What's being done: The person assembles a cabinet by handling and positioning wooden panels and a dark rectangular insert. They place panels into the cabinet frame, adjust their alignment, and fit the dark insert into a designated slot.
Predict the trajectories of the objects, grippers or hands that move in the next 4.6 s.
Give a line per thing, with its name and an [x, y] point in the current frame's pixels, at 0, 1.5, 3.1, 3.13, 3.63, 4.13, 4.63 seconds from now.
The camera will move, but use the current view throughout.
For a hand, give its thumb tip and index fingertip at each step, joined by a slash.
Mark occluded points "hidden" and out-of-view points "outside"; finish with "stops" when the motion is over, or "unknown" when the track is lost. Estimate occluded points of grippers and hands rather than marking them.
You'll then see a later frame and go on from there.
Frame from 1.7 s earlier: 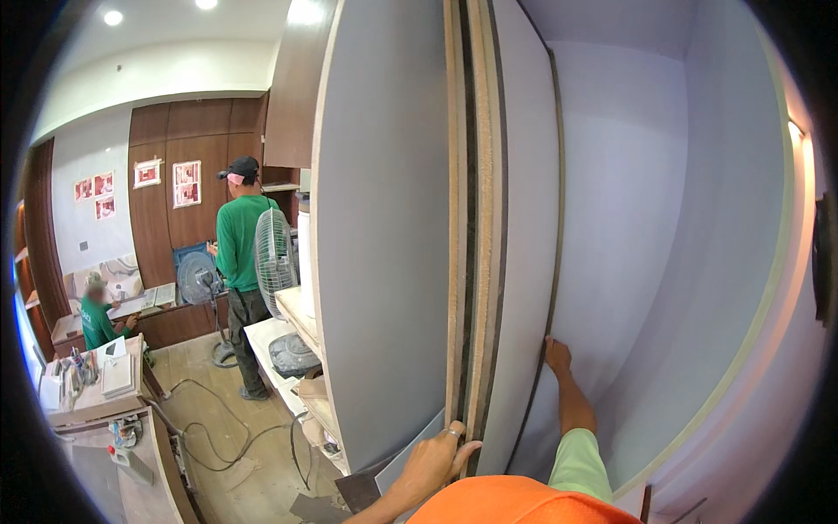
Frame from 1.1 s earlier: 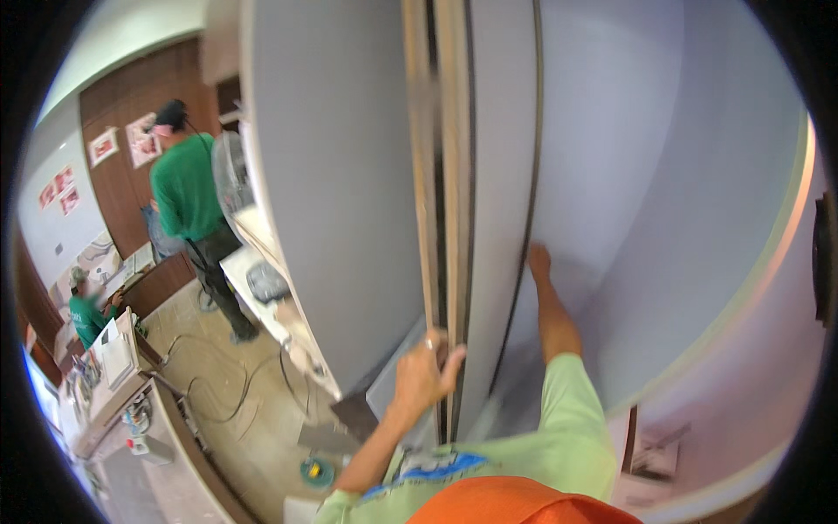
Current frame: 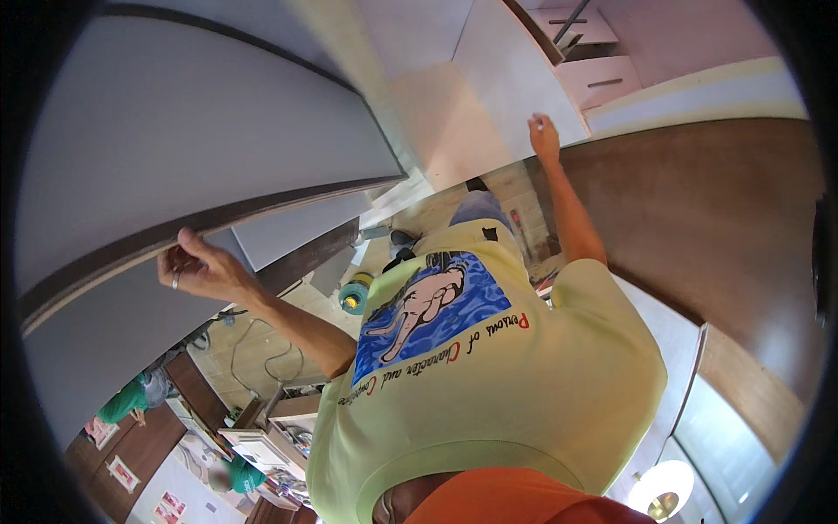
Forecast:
large gray and woodgrain shelf panel: [513, 72] [513, 79] [514, 78] [514, 78] [510, 76] [512, 78] [505, 115]
left hand: [183, 231]/[174, 245] [432, 218]/[413, 220] [445, 263]/[441, 267] [445, 263]/[441, 267] [442, 250]/[438, 253] [417, 244]/[416, 247] [386, 250]/[388, 251]
right hand: [529, 120]/[535, 115] [521, 74]/[531, 75] [528, 70]/[542, 71] [528, 70]/[542, 71] [525, 71]/[536, 71] [528, 67]/[536, 65] [527, 105]/[538, 101]

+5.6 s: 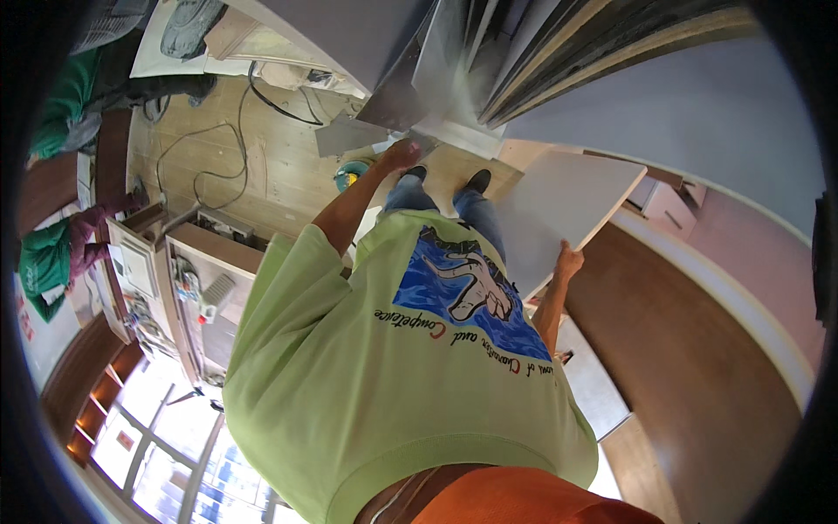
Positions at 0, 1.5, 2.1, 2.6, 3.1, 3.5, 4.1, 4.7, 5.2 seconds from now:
large gray and woodgrain shelf panel: [557, 212] [464, 227] [478, 229] [508, 210] [534, 158] [555, 108] [570, 70] [554, 72] [559, 58]
left hand: [419, 150]/[415, 149] [369, 205]/[367, 202] [363, 207]/[359, 206] [366, 177]/[366, 174] [363, 159]/[363, 158] [349, 163]/[350, 166] [362, 174]/[360, 178] [377, 164]/[375, 169] [371, 172]/[368, 175]
right hand: [563, 239]/[570, 242] [450, 278]/[462, 278] [471, 273]/[484, 276] [499, 245]/[514, 243] [528, 186]/[540, 186] [550, 135]/[558, 138] [566, 87]/[570, 93] [541, 92]/[542, 98] [544, 80]/[552, 80]

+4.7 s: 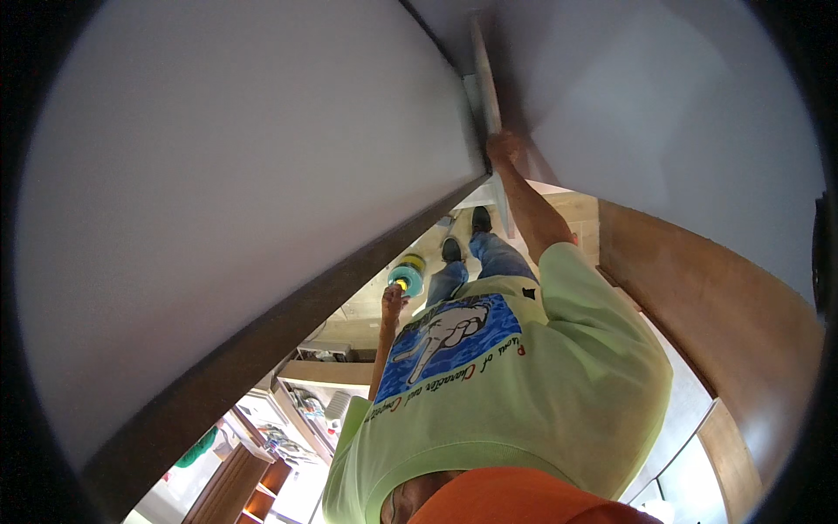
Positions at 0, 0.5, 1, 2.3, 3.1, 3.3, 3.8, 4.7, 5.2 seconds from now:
large gray and woodgrain shelf panel: [491, 105] [482, 93] [471, 96] [508, 199] stops
dark brown rectangular panel: [622, 117] [622, 117] [622, 117] [622, 117] [622, 117] [622, 117] [617, 88] [613, 115] [583, 218]
left hand: [398, 284]/[400, 286] [397, 291]/[398, 292] [399, 288]/[401, 289] [400, 275]/[401, 273] [425, 275]/[423, 275] [444, 279]/[445, 277] [456, 298]/[451, 299] [451, 292]/[445, 280] [422, 256]/[425, 258]
right hand: [492, 135]/[498, 137] [484, 127]/[491, 118] [475, 128]/[480, 116] [527, 276]/[529, 267] [594, 208]/[595, 201] [632, 141]/[637, 132] [641, 83]/[649, 80] [624, 137]/[631, 128] [597, 235]/[607, 230]

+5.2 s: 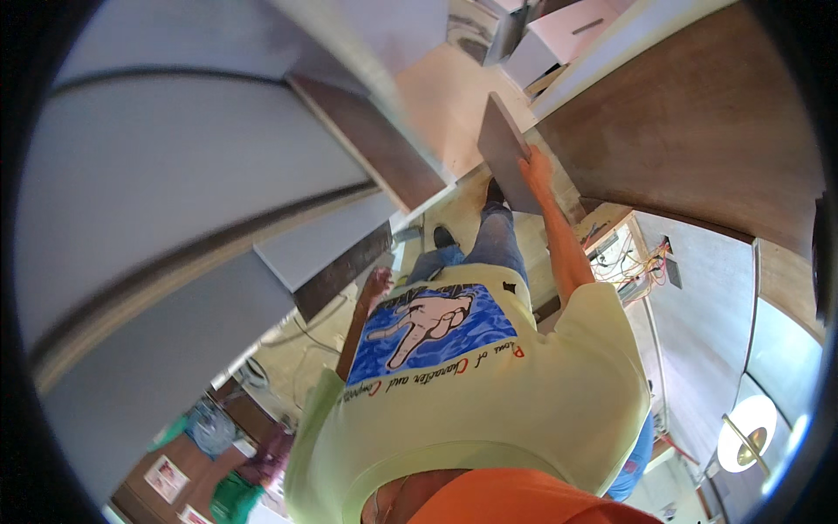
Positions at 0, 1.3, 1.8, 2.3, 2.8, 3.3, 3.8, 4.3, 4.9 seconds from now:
dark brown rectangular panel: [507, 153] [493, 218] [472, 243] [431, 233] [391, 208] [381, 209] [402, 234] [392, 220] [360, 220]
left hand: [383, 267]/[389, 269] [411, 310]/[414, 310] [408, 311]/[411, 310] [375, 313]/[380, 311] [377, 309]/[379, 304] [377, 222]/[368, 219] [381, 228]/[366, 222] [357, 210]/[346, 201] [322, 184]/[311, 177]
right hand: [520, 158]/[528, 148] [500, 244]/[502, 225] [478, 267]/[479, 250] [430, 254]/[428, 238] [393, 235]/[391, 218] [381, 239]/[383, 224] [413, 254]/[410, 261] [395, 243]/[400, 245] [367, 212]/[373, 217]

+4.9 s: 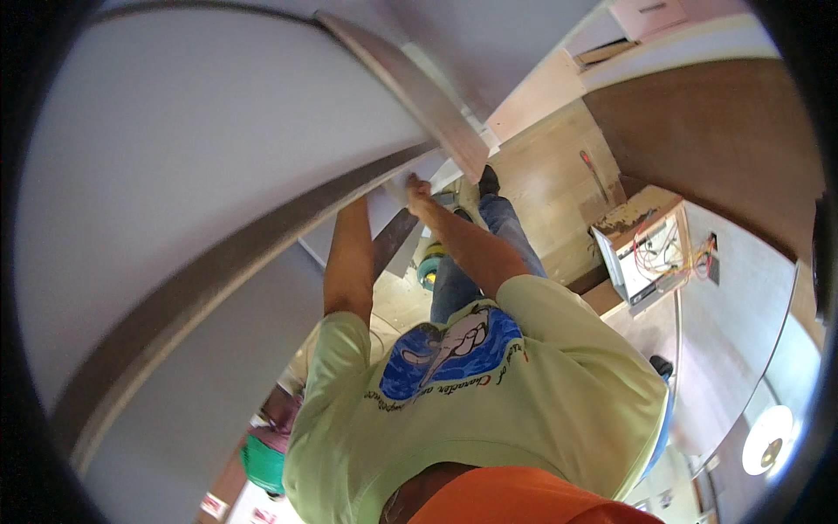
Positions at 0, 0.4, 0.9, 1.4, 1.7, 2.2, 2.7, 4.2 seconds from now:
dark brown rectangular panel: [399, 185] [415, 171] [404, 175] stops
small marble-patterned panel: outside outside outside outside outside outside outside [534, 44]
left hand: [361, 143]/[347, 134] [345, 135]/[332, 127] [344, 133]/[331, 125] [359, 161]/[346, 155] [369, 202]/[355, 195] [472, 191]/[459, 183] [490, 268]/[478, 268] [498, 285]/[492, 288]
right hand: [406, 176]/[411, 182] [387, 171]/[394, 179] [416, 186]/[415, 189] [551, 217]/[547, 219] [555, 221]/[554, 223] [569, 75]/[571, 69] outside [549, 38]/[552, 33]

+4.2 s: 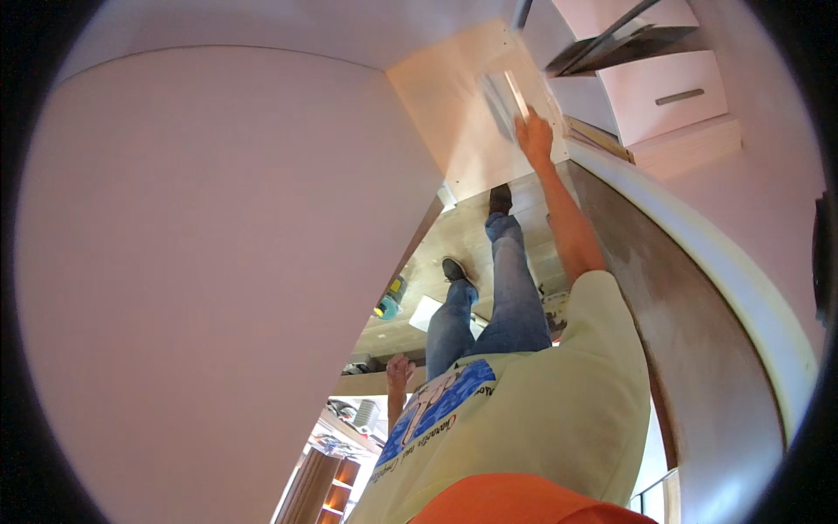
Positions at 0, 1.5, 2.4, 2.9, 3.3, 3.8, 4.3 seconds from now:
small marble-patterned panel: [507, 106] [472, 291] [434, 229] [417, 208] [408, 181] [408, 164] [406, 156]
left hand: [403, 359]/[402, 356] [386, 355]/[386, 349] [343, 345]/[348, 337] [370, 362]/[371, 356] [378, 365]/[381, 358] stops
right hand: [516, 117]/[524, 107] [471, 310]/[481, 299] [439, 250]/[446, 236] [424, 225]/[427, 213] [410, 194]/[420, 194] [409, 174]/[417, 178] [402, 169]/[415, 170]

